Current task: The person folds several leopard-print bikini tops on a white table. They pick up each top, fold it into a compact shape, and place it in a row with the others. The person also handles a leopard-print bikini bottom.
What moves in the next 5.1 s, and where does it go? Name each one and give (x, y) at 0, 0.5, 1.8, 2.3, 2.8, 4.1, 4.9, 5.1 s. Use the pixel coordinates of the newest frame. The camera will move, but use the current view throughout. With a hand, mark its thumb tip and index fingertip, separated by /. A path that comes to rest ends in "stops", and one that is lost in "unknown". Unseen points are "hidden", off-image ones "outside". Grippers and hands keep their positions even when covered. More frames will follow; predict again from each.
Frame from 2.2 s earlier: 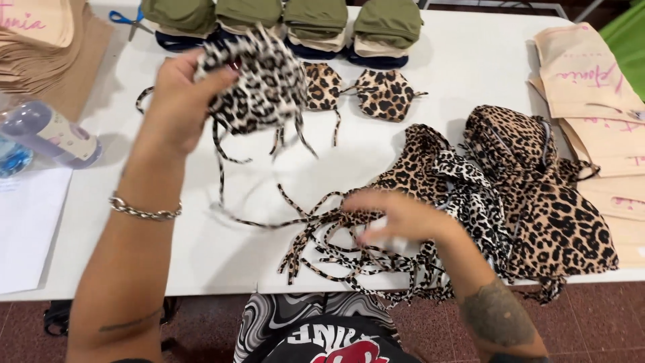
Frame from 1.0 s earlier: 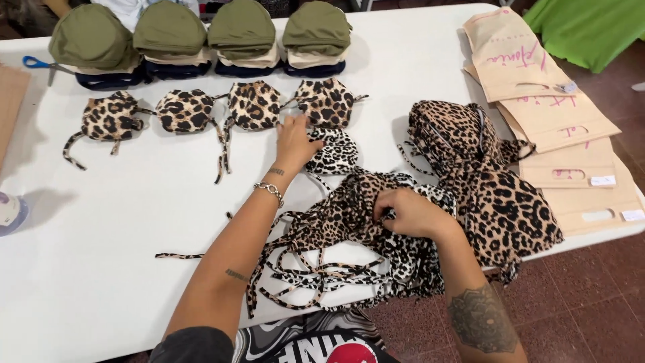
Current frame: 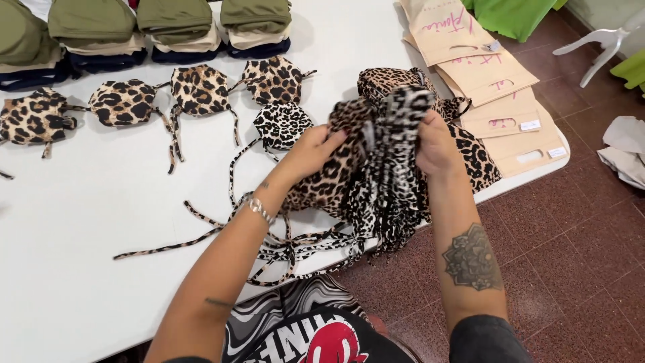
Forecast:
black-and-white leopard bikini bottom: (395, 151) (371, 160) (390, 69) (143, 185) (98, 253) (110, 262) (119, 259) (113, 265)
brown leopard bikini bottom: (328, 171) (281, 183) stops
left hand: (346, 137)/(338, 155) (349, 161)/(350, 159) (340, 125)/(344, 134) (135, 239)/(162, 257) outside (141, 314)/(130, 302) (111, 341)/(121, 315) (122, 335)/(125, 321)

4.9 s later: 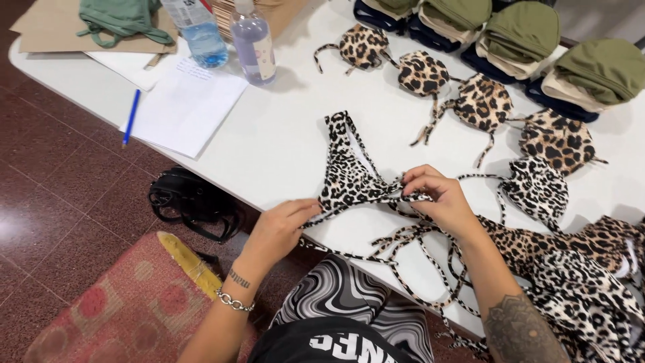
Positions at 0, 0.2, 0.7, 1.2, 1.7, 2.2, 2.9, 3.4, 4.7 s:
black-and-white leopard bikini bottom: (349, 176) (346, 178) (337, 183) (340, 184) (348, 166) (347, 164) (349, 166) (348, 167) (353, 177)
left hand: (300, 220)/(320, 211) (309, 224)/(321, 218) (318, 224)/(321, 201) (310, 240)/(306, 230) (353, 196)/(350, 178) (356, 187)/(353, 170) (361, 205)/(362, 191) (359, 203)/(363, 193) (341, 215)/(347, 186)
right hand: (410, 204)/(404, 193) (409, 204)/(394, 187) (356, 194)/(346, 182) (360, 193)/(354, 182) (362, 192)/(356, 180) (365, 190)/(356, 171) (374, 178)/(358, 164) (329, 131)/(336, 120) (365, 209)/(358, 191)

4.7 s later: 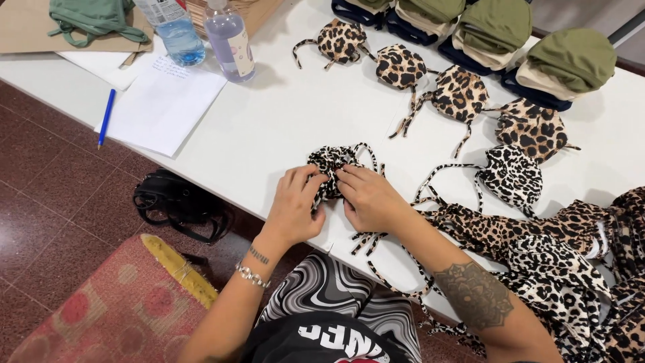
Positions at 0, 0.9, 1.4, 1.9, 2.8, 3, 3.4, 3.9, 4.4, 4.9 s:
black-and-white leopard bikini bottom: (332, 169) (333, 174) (335, 167) (353, 171) (413, 176) (415, 177) (414, 160) (418, 164) (413, 141) (428, 152)
left hand: (321, 208)/(326, 179) (326, 162)/(342, 155) (328, 198)/(337, 168) (323, 181)/(343, 171) (390, 174)/(414, 156) (404, 171)/(418, 131) (403, 139)/(400, 144) (412, 158)/(405, 150) (412, 130)/(400, 128) (427, 142)/(415, 139)
right hand: (345, 200)/(337, 183) (337, 192)/(333, 178) (338, 189)/(336, 178) (377, 184)/(357, 146) (465, 143)/(461, 138) (420, 153)/(414, 148) (414, 156)/(410, 133) (421, 150)/(419, 136) (442, 178)/(436, 172) (449, 223)/(445, 227)

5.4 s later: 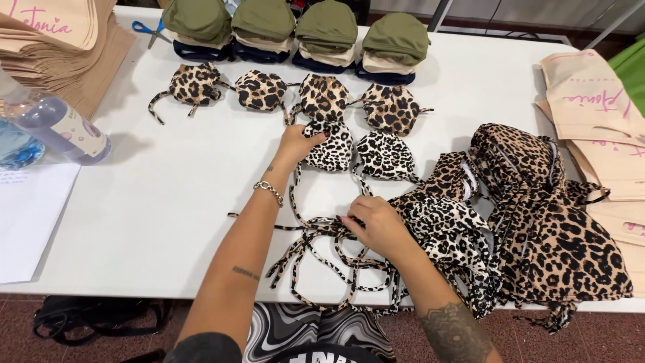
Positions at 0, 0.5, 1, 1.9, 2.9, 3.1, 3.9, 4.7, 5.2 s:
black-and-white leopard bikini bottom: hidden hidden hidden (435, 234) (466, 217) (494, 219) (527, 157) (210, 198) (186, 213)
left hand: (325, 137)/(316, 137) (329, 140)/(313, 115) (319, 131)/(315, 115) (401, 218)/(431, 210) (485, 168)/(488, 159) (501, 178)/(525, 148) (466, 181)/(482, 174) (180, 240)/(178, 213) (181, 252)/(179, 238)
right hand: (342, 219)/(348, 219) (366, 177)/(375, 141) (374, 170)/(385, 146) (453, 210)/(443, 203) (472, 213)/(504, 189) (545, 176)/(551, 157) (579, 101)/(631, 47) (208, 151)/(194, 116) (218, 226)/(200, 215)

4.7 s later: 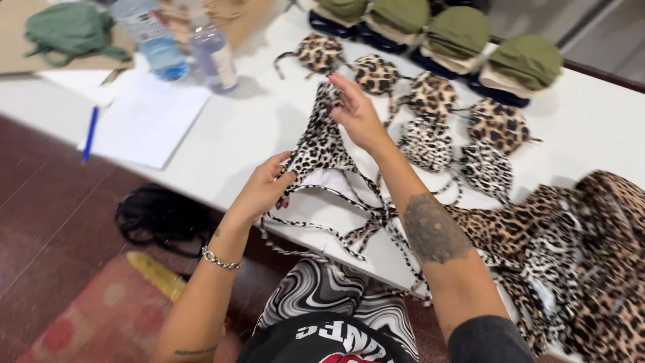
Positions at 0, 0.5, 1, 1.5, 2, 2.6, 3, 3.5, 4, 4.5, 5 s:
black-and-white leopard bikini bottom: (321, 151) (293, 158) (296, 157) (294, 166) (294, 171) (295, 169) (287, 169) (286, 170) (286, 172) (288, 165) (296, 165)
left hand: (290, 176)/(290, 155) (281, 189)/(283, 176) (272, 168)/(284, 151) (242, 180)/(247, 183) (244, 194)/(242, 178) (325, 218)/(328, 210) (315, 219)/(314, 206) (292, 213)/(293, 206) (241, 211)/(227, 210) (249, 184)/(253, 173) (297, 177)/(300, 168)
right hand: (331, 110)/(332, 75) (314, 179)/(302, 164) (318, 161)/(308, 157) (332, 189)/(325, 180) (331, 220)/(333, 205) (342, 203)/(333, 198) (308, 174)/(297, 168) (302, 181)/(296, 169) (301, 183)/(289, 170) (301, 187)/(277, 186) (296, 186)/(299, 180)

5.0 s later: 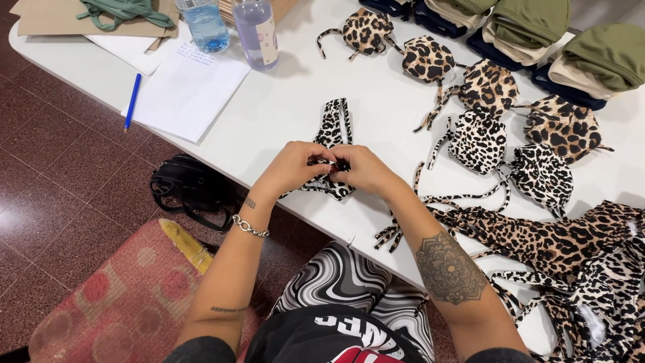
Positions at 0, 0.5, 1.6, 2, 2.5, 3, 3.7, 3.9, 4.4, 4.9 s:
left hand: (330, 169)/(334, 160) (330, 166)/(331, 164) (316, 170)/(325, 159) (275, 162)/(284, 153) (334, 155)/(342, 151) (331, 168)/(336, 161) (328, 181)/(334, 168) (332, 174)/(333, 171) (333, 176)/(334, 171) (319, 174)/(328, 167)
right hand: (328, 179)/(331, 172) (350, 174)/(333, 149) (330, 165)/(327, 154) (332, 166)/(329, 163) (331, 167)/(331, 164) (340, 164)/(328, 151) (339, 157)/(334, 153) (330, 146)/(331, 140) (337, 116)/(339, 107) (334, 185)/(324, 176)

